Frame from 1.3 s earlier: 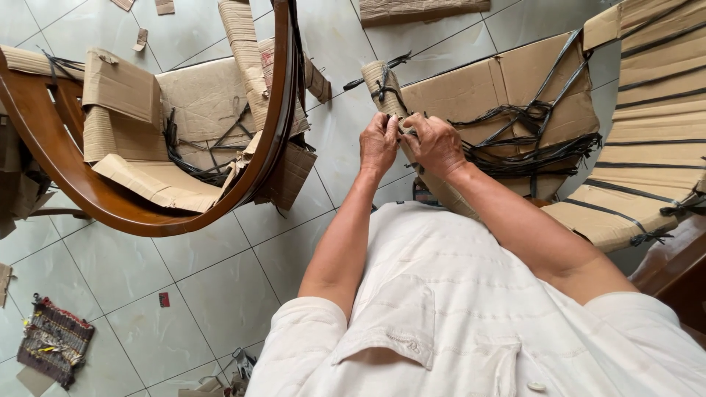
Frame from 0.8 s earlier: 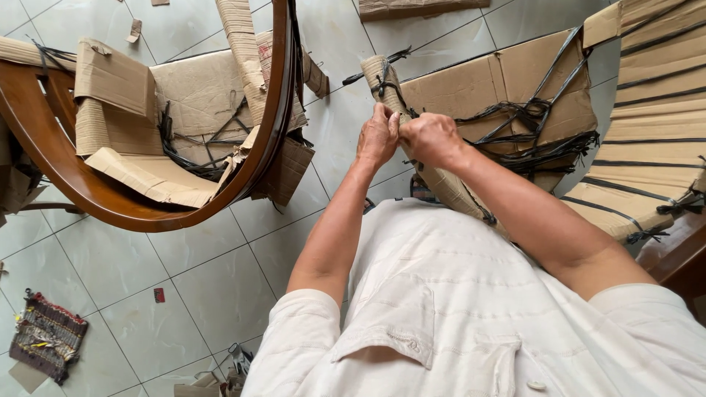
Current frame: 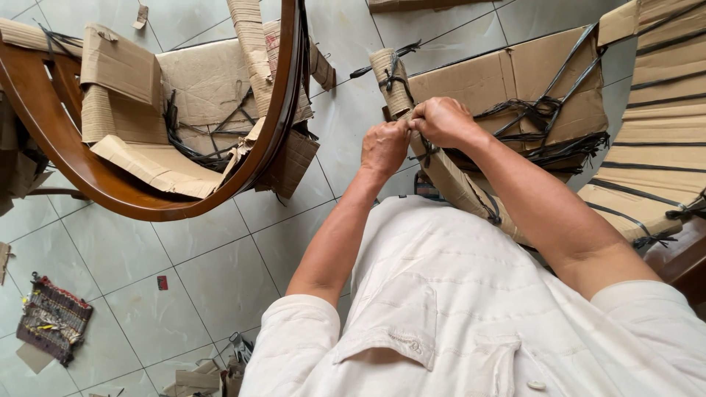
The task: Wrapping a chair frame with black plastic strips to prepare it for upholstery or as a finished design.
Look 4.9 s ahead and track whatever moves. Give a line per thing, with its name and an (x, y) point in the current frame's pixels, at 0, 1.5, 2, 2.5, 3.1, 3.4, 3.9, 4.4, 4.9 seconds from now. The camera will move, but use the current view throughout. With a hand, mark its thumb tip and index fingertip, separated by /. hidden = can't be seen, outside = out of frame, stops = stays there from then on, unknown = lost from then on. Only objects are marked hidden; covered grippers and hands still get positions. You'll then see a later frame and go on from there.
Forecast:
left hand: (407, 133)/(403, 135) (395, 127)/(392, 127) (393, 125)/(390, 126) (392, 130)/(397, 139) (388, 131)/(390, 138) (394, 117)/(397, 126) (409, 117)/(410, 112) (413, 117)/(412, 118) (411, 119)/(413, 119)
right hand: (410, 123)/(410, 126) (417, 113)/(418, 112) (427, 112)/(429, 113) (425, 106)/(427, 117) (449, 104)/(453, 120) (456, 92)/(452, 111) (447, 91)/(445, 105) (446, 65)/(440, 56) (412, 109)/(410, 111)

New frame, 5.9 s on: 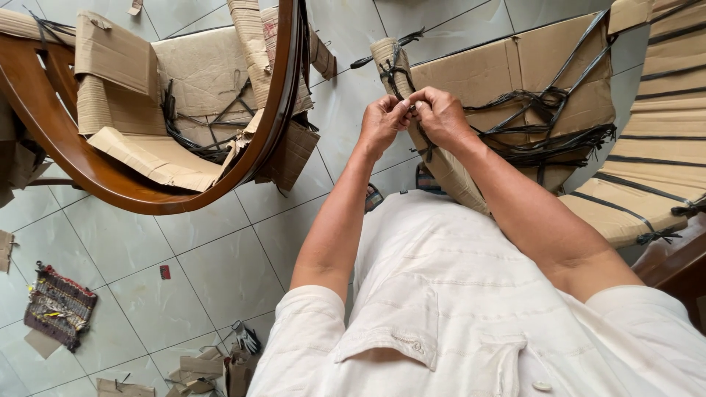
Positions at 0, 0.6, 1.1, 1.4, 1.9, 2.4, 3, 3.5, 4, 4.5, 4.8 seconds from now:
left hand: (407, 100)/(409, 107) (401, 97)/(404, 108) (400, 98)/(403, 106) (397, 109)/(391, 96) (399, 119)/(390, 92) (402, 118)/(405, 111) (411, 126)/(405, 118) (408, 119)/(403, 123) (399, 127)/(397, 130) (420, 103)/(377, 97) (403, 102)/(375, 97)
right hand: (418, 101)/(409, 100) (410, 108)/(409, 106) (411, 108)/(407, 104) (410, 114)/(402, 112) (410, 113)/(407, 112) (413, 114)/(412, 118) (412, 112)/(409, 113) (413, 113)/(410, 111) (427, 101)/(428, 104) (413, 144)/(438, 119) (451, 140)/(446, 134)

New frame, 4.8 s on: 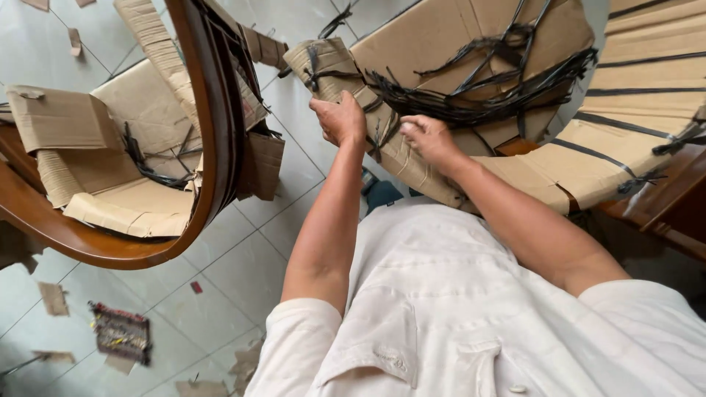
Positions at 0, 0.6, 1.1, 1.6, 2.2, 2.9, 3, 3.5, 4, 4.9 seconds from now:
black plastic strip: hidden (434, 102) (473, 75) (411, 153) (380, 181) (519, 102) (530, 99) (486, 132) (448, 119) (417, 170)
left hand: (346, 96)/(316, 98) (339, 93)/(310, 104) (342, 101)/(310, 101) (396, 143)/(412, 142) (260, 180)/(275, 178) (304, 126)/(323, 123) (318, 122)/(335, 120) (494, 125)/(508, 125) (282, 134)/(308, 140) (393, 139)/(405, 171)
right hand: (405, 126)/(400, 119) (430, 103)/(433, 93) (477, 71)/(475, 71) (413, 155)/(411, 154) (485, 169)/(492, 196) outside/(693, 82) outside/(693, 85) (495, 168)/(492, 178) (613, 82)/(614, 100) (440, 171)/(433, 180)

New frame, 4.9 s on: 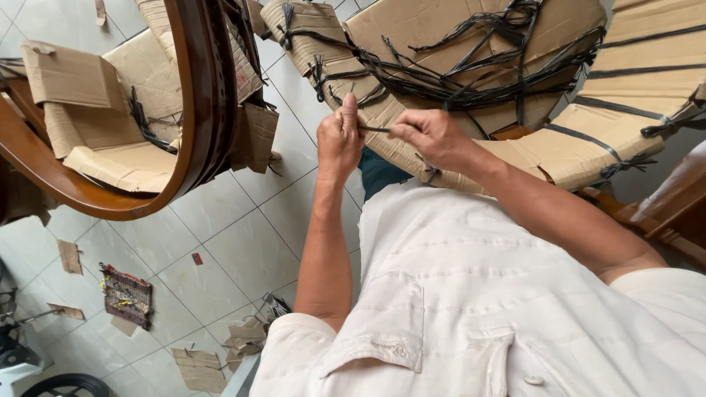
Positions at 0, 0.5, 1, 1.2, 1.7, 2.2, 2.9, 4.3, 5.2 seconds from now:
black plastic strip: (375, 129) (392, 134) (396, 133) (396, 139) (440, 79) (397, 121) (405, 99) (370, 129) (348, 126)
left hand: (350, 94)/(367, 132) (363, 136)/(366, 148) (364, 136)/(369, 150) (359, 138)/(366, 159) (327, 161)/(336, 162) (388, 139)/(395, 144) (363, 153)/(366, 168) (376, 129)/(380, 132) (348, 131)/(356, 126)
right hand: (395, 130)/(390, 141) (419, 122)/(420, 126) (425, 117)/(429, 124) (426, 130)/(430, 131) (465, 76)/(466, 77) (405, 108)/(409, 114) (421, 85)/(429, 98) (373, 115)/(375, 132) (350, 117)/(357, 127)

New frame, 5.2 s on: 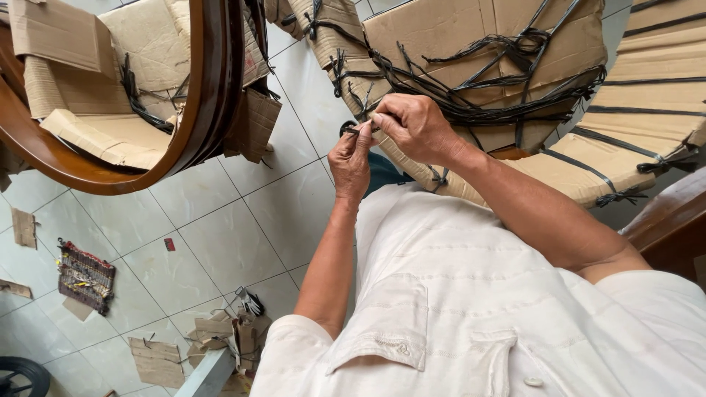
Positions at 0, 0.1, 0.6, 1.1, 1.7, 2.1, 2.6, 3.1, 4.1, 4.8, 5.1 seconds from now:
black plastic strip: (367, 124) (371, 122) (401, 109) (384, 124) (376, 128) (382, 126) (373, 138) (377, 139) (379, 133) (396, 119) (401, 115)
left hand: (365, 128)/(373, 125) (368, 126)/(375, 122) (379, 122)/(381, 138) (379, 121)/(384, 138) (368, 109)/(373, 127) (366, 114)/(372, 133) (360, 108)/(368, 122) (384, 143)/(374, 135) (378, 134)/(388, 147) (367, 137)/(374, 147) (381, 122)/(386, 128)
right hand: (374, 114)/(378, 125) (376, 109)/(377, 120) (432, 86)/(432, 101) (395, 119)/(382, 108) (377, 133)/(374, 124) (379, 139)/(371, 137) (380, 139)/(380, 139) (380, 135)/(379, 137) (378, 132)/(377, 134) (432, 101)/(434, 109) (423, 104)/(427, 112)

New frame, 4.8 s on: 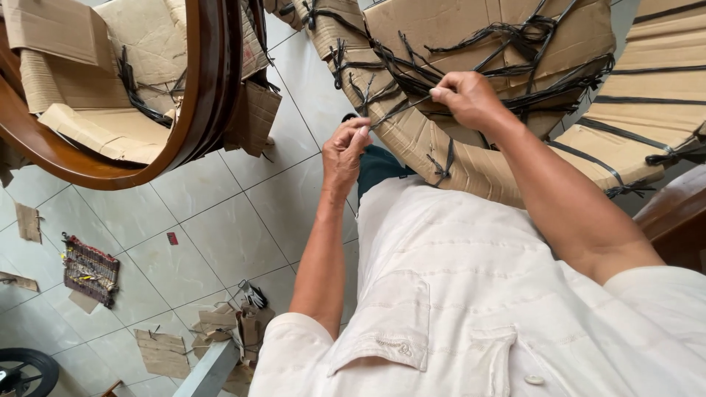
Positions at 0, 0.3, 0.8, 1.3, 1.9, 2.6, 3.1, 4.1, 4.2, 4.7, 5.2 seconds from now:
black plastic strip: (395, 110) (400, 106) (375, 109) (361, 105) (372, 107) (370, 114) (378, 120) (378, 122) (379, 122) (380, 121) (387, 113)
left hand: (365, 129)/(373, 140) (380, 113)/(385, 120) (385, 115)/(383, 124) (373, 107)/(376, 105) (373, 118)/(360, 101) (375, 125)/(361, 107) (373, 125)/(372, 117) (378, 126)/(375, 127) (378, 127)/(377, 129) (366, 137)/(367, 144) (357, 137)/(345, 131)
right hand: (432, 92)/(434, 100) (423, 95)/(427, 102) (385, 96)/(370, 82) (385, 107)/(382, 111) (379, 114)/(380, 109) (380, 118)/(376, 117) (380, 121)/(384, 123) (382, 120)/(380, 121) (382, 119)/(380, 119) (385, 100)/(392, 104) (431, 94)/(431, 100)

